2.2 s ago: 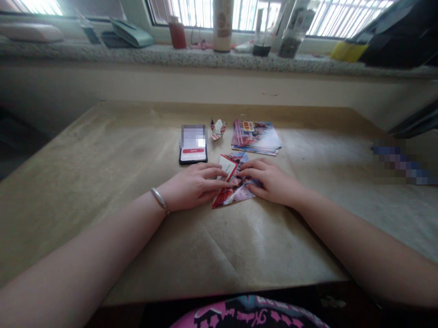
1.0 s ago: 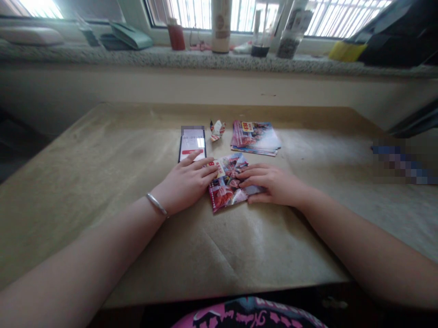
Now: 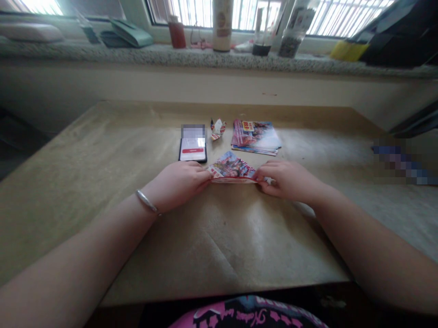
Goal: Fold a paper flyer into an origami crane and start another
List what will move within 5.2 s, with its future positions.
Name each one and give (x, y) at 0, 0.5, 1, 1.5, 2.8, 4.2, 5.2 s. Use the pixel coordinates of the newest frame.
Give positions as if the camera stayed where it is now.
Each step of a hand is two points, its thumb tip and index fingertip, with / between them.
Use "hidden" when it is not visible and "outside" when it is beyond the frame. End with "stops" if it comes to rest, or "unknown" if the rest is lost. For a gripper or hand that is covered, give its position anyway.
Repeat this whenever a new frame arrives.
colorful square paper flyer with white and red back: (231, 170) (231, 166) (231, 167) (231, 168) (230, 173) (226, 169) (222, 164)
left hand: (211, 181)/(208, 183) (211, 172)/(218, 164) (214, 183)/(218, 180) (206, 182)/(200, 187) (218, 189)/(218, 183) (215, 194)/(228, 186) (222, 182)/(220, 184)
right hand: (262, 183)/(261, 185) (251, 172)/(253, 168) (249, 176)/(254, 169) (260, 176)/(254, 169) (256, 183)/(254, 187) (246, 185)/(241, 186) (241, 185)/(239, 187)

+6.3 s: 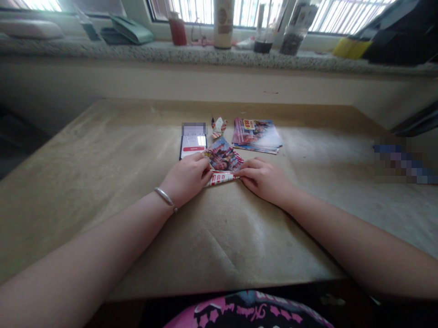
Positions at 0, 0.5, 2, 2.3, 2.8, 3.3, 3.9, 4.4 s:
left hand: (212, 170)/(207, 174) (212, 170)/(205, 174) (216, 179)/(215, 174) (216, 180)/(215, 175) (219, 183)/(221, 174) (228, 190)/(225, 173) stops
right hand: (242, 178)/(233, 177) (241, 177)/(232, 175) (246, 176)/(234, 173) (245, 176)/(234, 173) (245, 176)/(234, 173) (246, 175)/(236, 172) (249, 174)/(244, 176) (248, 174)/(245, 176)

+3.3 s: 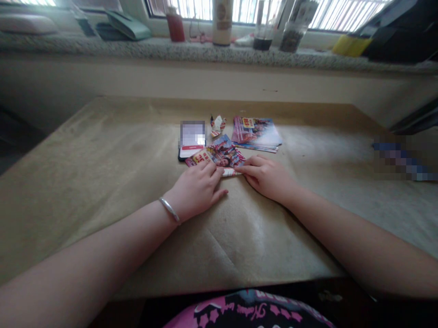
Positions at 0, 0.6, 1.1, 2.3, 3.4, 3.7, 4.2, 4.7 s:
right hand: (246, 174)/(236, 171) (249, 173)/(243, 175) (248, 173)/(244, 175) (246, 175)/(235, 176) (265, 173)/(251, 176) (269, 171)/(256, 176) (268, 170)/(260, 175) (255, 176)/(243, 177)

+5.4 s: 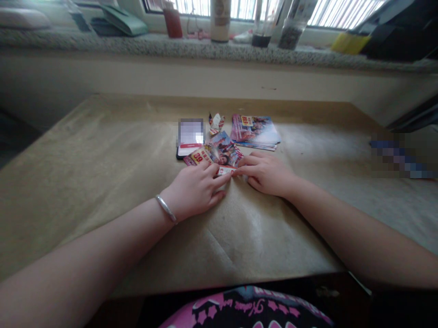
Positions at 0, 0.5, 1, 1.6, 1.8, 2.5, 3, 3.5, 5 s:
left hand: (225, 192)/(231, 174) (222, 188)/(229, 176) (216, 185)/(225, 177) (211, 181)/(220, 180) (209, 181)/(218, 181) (194, 181)/(204, 186) (190, 181)/(198, 188) (197, 184)/(214, 182) (211, 178)/(219, 174)
right hand: (248, 176)/(233, 176) (248, 175)/(233, 176) (248, 175)/(232, 176) (248, 175)/(233, 176) (249, 175)/(233, 175) (247, 175)/(234, 176) (243, 177)/(233, 177) (240, 179)/(226, 176) (265, 165)/(258, 163)

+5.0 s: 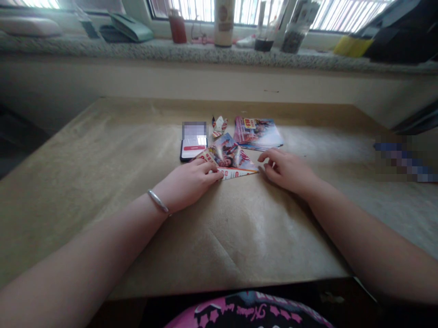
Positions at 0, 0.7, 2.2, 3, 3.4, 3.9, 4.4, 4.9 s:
colorful square paper flyer with white and red back: (224, 160) (241, 167) (240, 161) (236, 160) (241, 163) (245, 164) (251, 169) (253, 167)
left hand: (214, 180)/(223, 175) (220, 187)/(235, 187) (222, 178)/(222, 172) (221, 180)/(227, 174) (223, 192)/(234, 175) (222, 192)/(231, 177) (222, 191)/(234, 180) (221, 189)/(236, 177)
right hand: (268, 167)/(261, 165) (263, 166)/(256, 158) (260, 161)/(255, 151) (252, 176)/(246, 175) (252, 180)/(241, 178) (262, 168)/(260, 173) (256, 168)/(261, 173) (257, 164)/(261, 168)

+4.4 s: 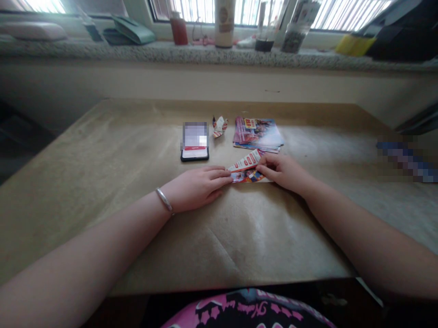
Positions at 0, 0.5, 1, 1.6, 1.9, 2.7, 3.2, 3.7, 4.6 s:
right hand: (256, 168)/(261, 173) (257, 164)/(261, 168) (248, 172)/(246, 170) (241, 171)/(243, 172) (241, 171)/(245, 171) (235, 171)/(240, 170) stops

